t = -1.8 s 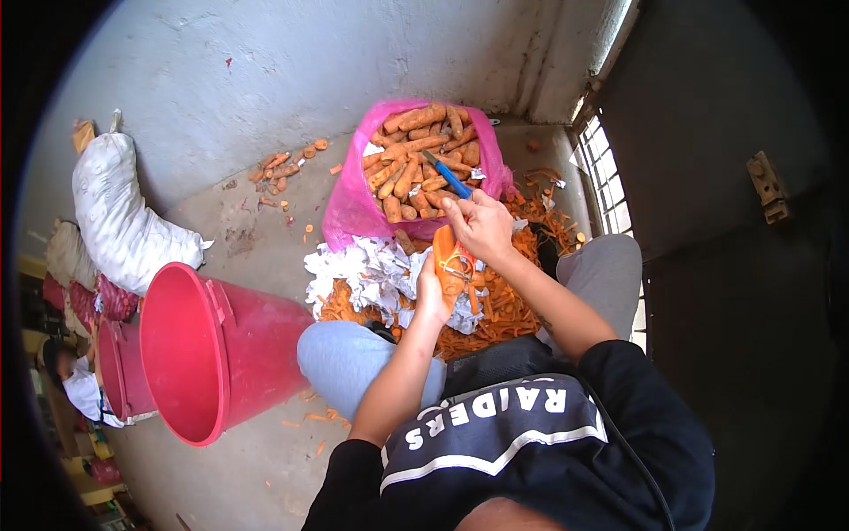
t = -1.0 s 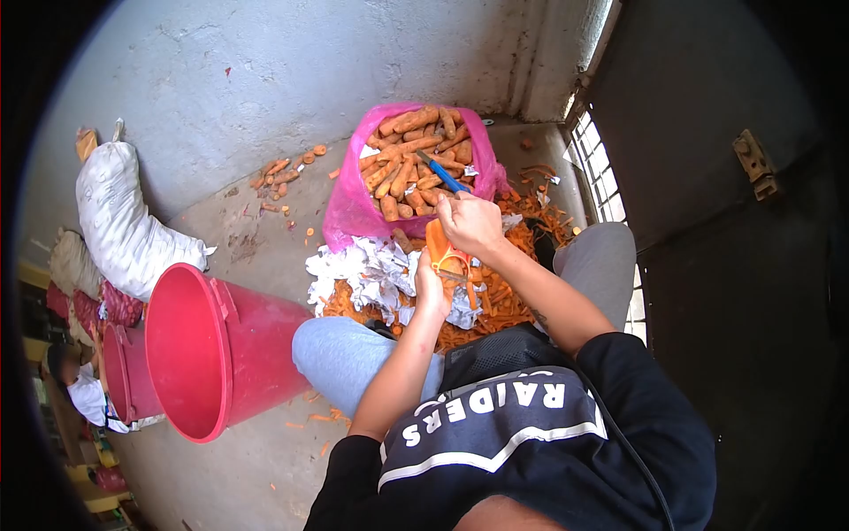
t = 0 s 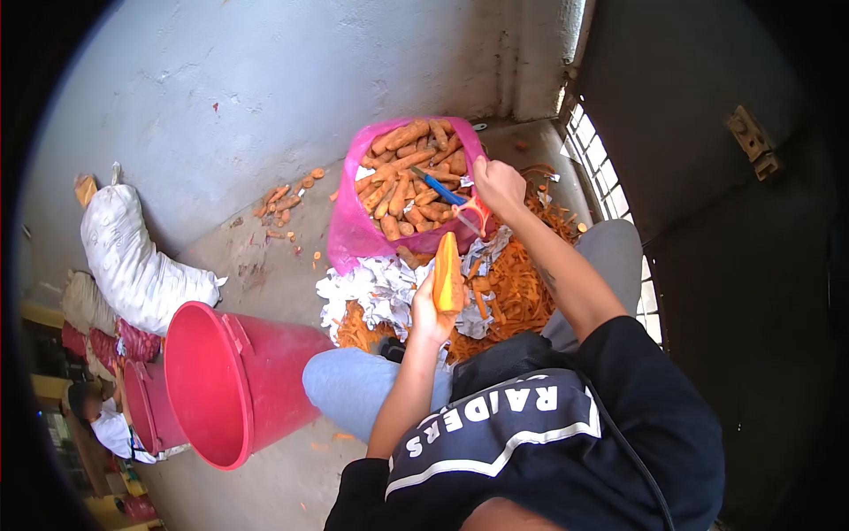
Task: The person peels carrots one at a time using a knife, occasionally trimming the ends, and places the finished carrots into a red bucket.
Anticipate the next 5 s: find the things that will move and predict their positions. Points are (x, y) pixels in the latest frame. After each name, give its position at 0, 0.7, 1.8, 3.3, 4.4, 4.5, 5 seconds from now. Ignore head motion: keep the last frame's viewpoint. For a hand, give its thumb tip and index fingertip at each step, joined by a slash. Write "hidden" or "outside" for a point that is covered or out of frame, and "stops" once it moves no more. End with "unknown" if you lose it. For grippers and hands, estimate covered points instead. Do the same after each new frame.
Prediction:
carrot: (448, 275) (449, 275) (451, 276) (456, 278) (470, 265) (471, 264) (477, 277)
orange Y-shaped peeler: (475, 210) (457, 272) (460, 281) (466, 281) (482, 268) (482, 268) (505, 190)
left hand: (429, 268)/(452, 261) (432, 270)/(448, 257) (438, 268)/(455, 262) (439, 264)/(460, 263) (454, 251)/(477, 249) (454, 251)/(477, 249) (456, 266)/(482, 273)
right hand: (479, 158)/(487, 182) (443, 220)/(455, 235) (447, 226)/(456, 243) (454, 227)/(461, 243) (479, 212)/(485, 231) (479, 212)/(485, 230) (518, 142)/(520, 159)

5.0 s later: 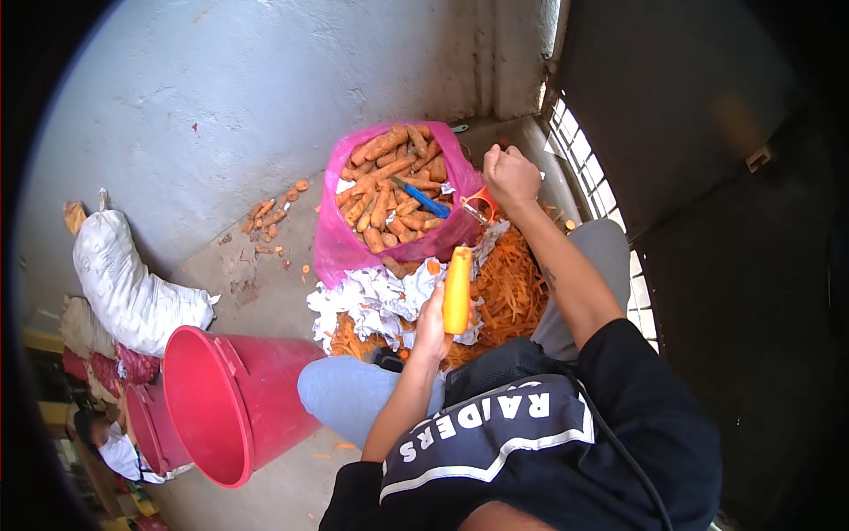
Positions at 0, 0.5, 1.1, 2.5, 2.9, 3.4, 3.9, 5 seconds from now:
carrot: (458, 291) (457, 284) (459, 289) (463, 298) (443, 281) (446, 278) (465, 290) (457, 298)
orange Y-shaped peeler: (483, 199) (462, 258) (465, 251) (469, 233) (466, 262) (457, 290) (470, 206) (457, 223)
left hand: (435, 282)/(464, 286) (433, 273)/(455, 278) (437, 278)/(456, 290) (442, 286)/(469, 283) (423, 271)/(448, 264) (428, 270)/(446, 264) (444, 278)/(468, 285) (436, 286)/(457, 285)
right hand: (493, 148)/(497, 166) (455, 203)/(466, 218) (459, 196)/(471, 212) (468, 179)/(478, 192) (458, 207)/(465, 226) (443, 233)/(453, 250) (477, 153)/(486, 173) (457, 167)/(469, 185)

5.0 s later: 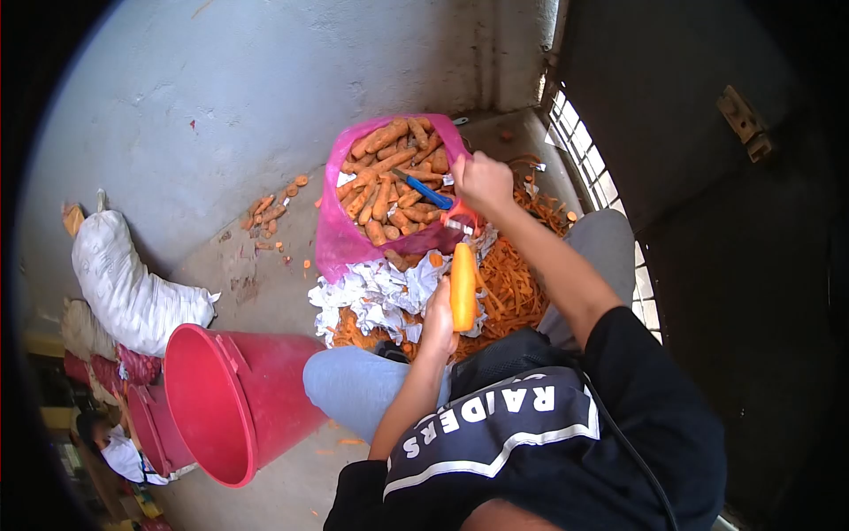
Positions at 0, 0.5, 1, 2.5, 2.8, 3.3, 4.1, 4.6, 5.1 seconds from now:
carrot: (463, 288) (450, 273) (456, 280) (453, 272) (451, 272) (461, 275) (463, 283) (446, 268) (443, 272)
orange Y-shaped peeler: (462, 212) (467, 280) (458, 234) (475, 263) (461, 280) (468, 194) (469, 177) (460, 277) (440, 229)
left hand: (441, 276)/(463, 275) (432, 262)/(455, 254) (439, 267)/(462, 266) (434, 260)/(456, 255) (435, 260)/(456, 256) (443, 263)/(466, 265) (442, 275)/(468, 274) (426, 264)/(447, 252) (422, 262)/(444, 260)
right hand: (460, 156)/(472, 174) (457, 218)/(465, 237) (451, 180)/(467, 198) (456, 210)/(467, 231) (446, 223)/(459, 243) (483, 139)/(487, 159) (486, 125)/(496, 145) (449, 220)/(460, 238) (434, 172)/(447, 188)

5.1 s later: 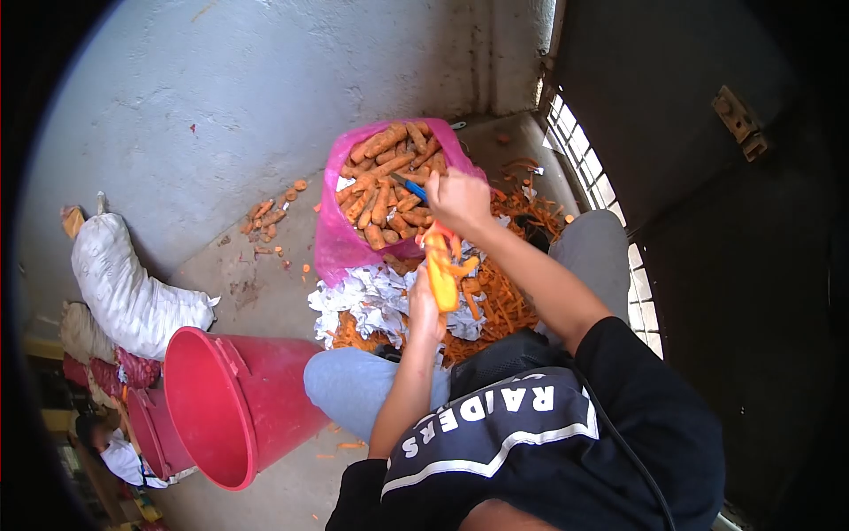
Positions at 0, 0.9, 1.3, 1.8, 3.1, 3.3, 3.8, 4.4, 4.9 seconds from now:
carrot: (442, 275) (444, 268) (455, 283) (445, 270) (455, 284) (460, 289) (453, 278) (456, 285) (456, 291)
orange Y-shaped peeler: (439, 232) (456, 279) (465, 206) (460, 272) (454, 242) (468, 182) (462, 273) (467, 235) (473, 190)
left hand: (421, 265)/(443, 263) (424, 264)/(446, 256) (432, 270)/(458, 266) (422, 267)/(447, 257) (434, 265)/(454, 264) (443, 271)/(471, 269) (436, 261)/(456, 258) (450, 277)/(463, 268) (460, 297)/(461, 269)
right hand: (432, 176)/(446, 192) (445, 221)/(453, 238) (476, 148)/(484, 168) (449, 217)/(461, 234) (447, 185)/(462, 204) (479, 129)/(486, 154) (453, 214)/(465, 235) (471, 174)/(477, 198) (484, 135)/(491, 159)

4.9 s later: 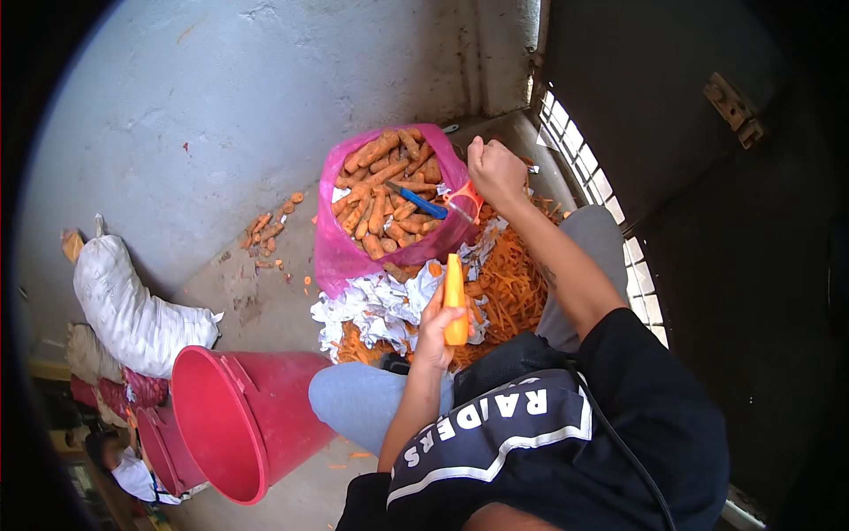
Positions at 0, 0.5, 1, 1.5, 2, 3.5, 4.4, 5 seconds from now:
carrot: (455, 300) (450, 290) (456, 297) (448, 289) (448, 294) (450, 296) (412, 285) (391, 265)
orange Y-shaped peeler: (467, 196) (459, 282) (469, 226) (455, 277) (462, 231) (451, 240) (457, 218) (429, 233)
left hand: (459, 305)/(459, 277) (434, 274)/(454, 270) (437, 285)/(462, 279) (426, 281)/(450, 276) (428, 284)/(455, 279) (432, 285)/(449, 282) (395, 279)/(417, 266) (397, 272)/(377, 261)
right hand: (474, 140)/(483, 163) (447, 223)/(459, 239) (472, 168)/(481, 191) (441, 221)/(456, 238) (462, 173)/(474, 194) (447, 182)/(461, 203) (436, 193)/(444, 204) (419, 205)/(424, 190)

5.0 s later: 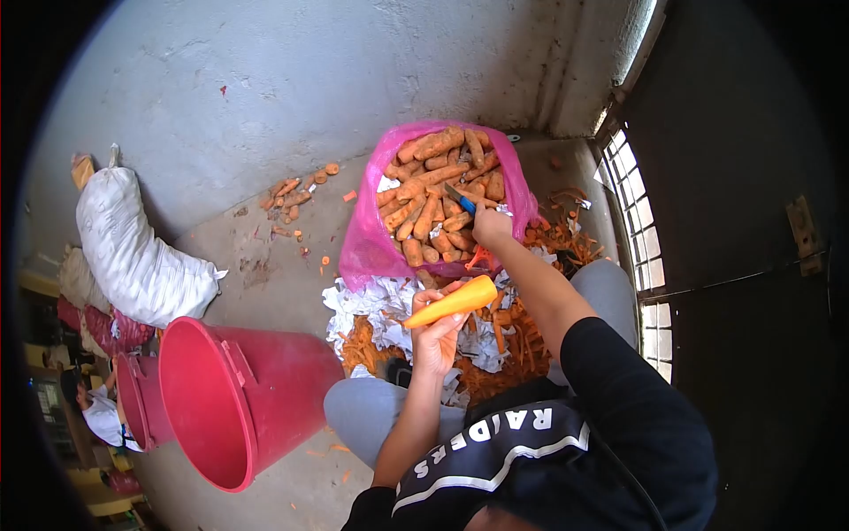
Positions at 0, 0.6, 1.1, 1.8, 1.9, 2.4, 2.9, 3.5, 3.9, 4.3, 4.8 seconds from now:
carrot: (454, 303) (478, 295) (489, 331) (486, 320) (485, 318) (481, 320) (475, 334) (460, 339) (364, 386) (204, 416) hidden
orange Y-shaped peeler: (479, 255) (554, 311) (557, 362) (569, 386) (568, 385) (556, 375) (552, 376) (537, 358) (501, 386) (497, 391) (527, 300)
blue-handled knife: (466, 203) (520, 254) (541, 304) (533, 327) (530, 325) (516, 314) (514, 327) (505, 330) (438, 366) (434, 353) (482, 268)
left hand: (458, 313)/(437, 294) (491, 312)/(474, 290) (496, 340)/(480, 321) (479, 326)/(474, 315) (480, 325)/(475, 313) (473, 330)/(471, 314) (481, 353)/(476, 333) (475, 365)/(472, 346) (381, 393)/(359, 378) (208, 407)/(195, 417) (396, 292)/(379, 275)
right hand: (476, 222)/(484, 206) (510, 267)/(499, 278) (538, 298)/(524, 308) (539, 331)/(533, 351) (538, 332)/(532, 351) (526, 326)/(519, 336) (516, 331)/(513, 340) (503, 325)/(515, 337) (440, 365)/(458, 375) (436, 349)/(448, 367) (477, 253)/(489, 282)

